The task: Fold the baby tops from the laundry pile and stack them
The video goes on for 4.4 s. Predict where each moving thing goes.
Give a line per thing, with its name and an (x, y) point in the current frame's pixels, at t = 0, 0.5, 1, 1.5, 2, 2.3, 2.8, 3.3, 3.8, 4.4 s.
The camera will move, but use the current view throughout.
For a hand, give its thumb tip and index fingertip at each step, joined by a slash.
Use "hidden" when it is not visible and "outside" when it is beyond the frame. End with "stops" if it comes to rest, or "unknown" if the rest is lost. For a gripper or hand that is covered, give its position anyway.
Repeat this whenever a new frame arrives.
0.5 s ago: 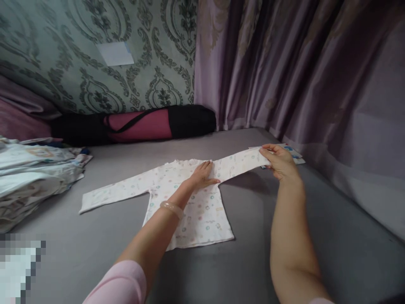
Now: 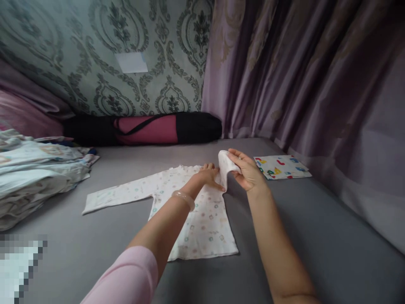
white patterned long-sleeved baby top: (197, 209) (184, 213) (182, 211) (185, 209) (189, 208) (188, 207) (188, 209) (188, 209) (191, 207) (186, 211)
left hand: (225, 192)/(220, 171) (192, 174)/(189, 168) (169, 166)/(180, 172) (175, 176)/(177, 166) (172, 176)/(175, 167) (169, 175)/(173, 165) (181, 176)/(184, 170) (189, 183)/(186, 173) (183, 180)/(176, 172) (175, 176)/(173, 171)
right hand: (228, 155)/(230, 151) (217, 159)/(220, 153) (179, 171)/(188, 163) (203, 176)/(199, 177) (214, 174)/(211, 174) (209, 178)/(209, 175) (204, 175)/(202, 171) (197, 182)/(206, 171) (208, 181)/(216, 171) (212, 197)/(216, 182)

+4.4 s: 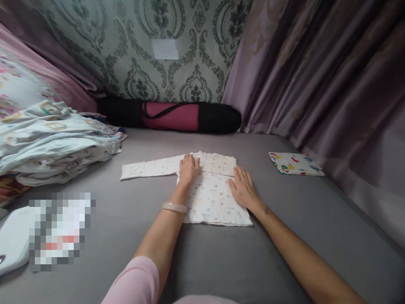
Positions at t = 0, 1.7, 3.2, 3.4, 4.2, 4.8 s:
left hand: (197, 160)/(194, 155) (136, 165)/(128, 168) (175, 129)/(170, 130) (190, 135)/(185, 137) (184, 169)/(181, 163) (181, 176)/(184, 170)
right hand: (231, 181)/(234, 169) (187, 163)/(187, 156) (182, 165)/(184, 156) unknown

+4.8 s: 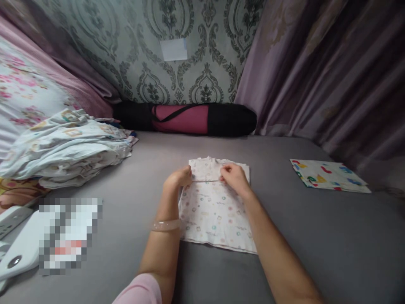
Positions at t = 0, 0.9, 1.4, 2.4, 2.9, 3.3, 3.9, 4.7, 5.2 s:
left hand: (186, 185)/(190, 178) (193, 172)/(200, 166) (193, 172)/(198, 163) (205, 174)/(201, 164) (205, 174)/(200, 164) (205, 177)/(202, 166) (193, 233)/(206, 220) (172, 237)/(185, 237) (173, 228)/(184, 229)
right hand: (222, 171)/(221, 171) (244, 173)/(239, 172) (247, 176)/(240, 174) (211, 178)/(216, 167) (228, 178)/(236, 168) (231, 185)/(233, 172) (238, 248)/(224, 230) (269, 254)/(249, 247) (267, 248)/(254, 244)

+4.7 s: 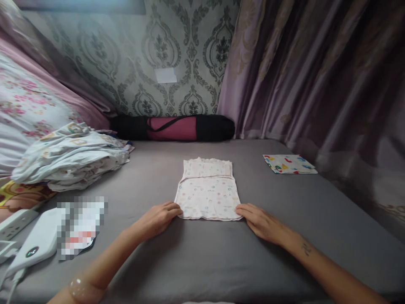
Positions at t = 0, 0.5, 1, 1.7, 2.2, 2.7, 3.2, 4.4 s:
white patterned long-sleeved baby top: (208, 188) (208, 187) (208, 174) (209, 171) stops
left hand: (174, 215)/(184, 216) (174, 209)/(183, 210) (177, 176)/(182, 173) (183, 160)/(187, 158) (185, 159)/(188, 158) (186, 157)/(187, 162) (187, 157)/(186, 160) (185, 177)/(181, 182)
right hand: (247, 218)/(234, 217) (246, 215)/(237, 214) (245, 180)/(237, 177) (234, 160)/(232, 158) (231, 159)/(229, 158) (229, 159)/(229, 161) (230, 158)/(229, 161) (234, 178)/(234, 182)

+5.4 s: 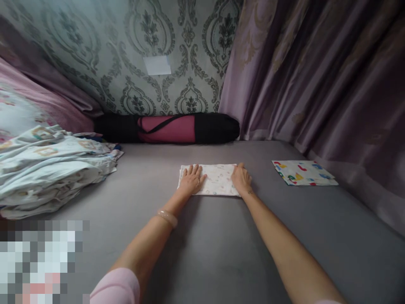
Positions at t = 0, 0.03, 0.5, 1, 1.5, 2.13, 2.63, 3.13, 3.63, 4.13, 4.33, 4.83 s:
white patterned long-sleeved baby top: (213, 180) (213, 180) (209, 179) (207, 180) (210, 179) (209, 179) (208, 180) (208, 181) (209, 200) (208, 199) stops
left hand: (206, 176)/(202, 167) (206, 176)/(201, 167) (203, 175)/(203, 167) (202, 177)/(199, 168) (201, 177)/(193, 168) (196, 176)/(190, 168) (183, 182)/(179, 185) (186, 182)/(181, 188) (179, 199)/(174, 202) (204, 193)/(203, 183) (202, 194)/(199, 183) (190, 195)/(185, 184)
right hand: (236, 167)/(238, 168) (236, 167)/(238, 168) (220, 168)/(216, 167) (205, 176)/(206, 168) (223, 173)/(222, 168) (223, 176)/(225, 167) (236, 181)/(237, 183) (232, 181)/(232, 185) (239, 198)/(243, 199) (206, 196)/(205, 183) (211, 194)/(210, 181) (227, 194)/(229, 182)

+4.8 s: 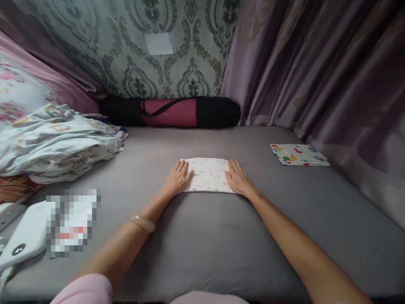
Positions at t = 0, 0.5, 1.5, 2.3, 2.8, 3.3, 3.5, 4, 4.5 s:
white patterned long-sleeved baby top: (208, 175) (212, 176) (210, 176) (199, 174) (191, 176) stops
left hand: (192, 173)/(188, 164) (193, 170)/(190, 162) (210, 171)/(208, 163) (206, 178)/(207, 163) (176, 169)/(179, 174) (179, 170)/(179, 177) (182, 175)/(179, 179) (178, 174)/(177, 172) (168, 170)/(172, 170)
right hand: (226, 172)/(228, 162) (237, 170)/(239, 167) (234, 170)/(233, 169) (198, 161)/(200, 154) (181, 170)/(183, 163) (187, 163)/(184, 162) (193, 162)/(194, 154) (190, 168)/(195, 159) (175, 177)/(178, 164)

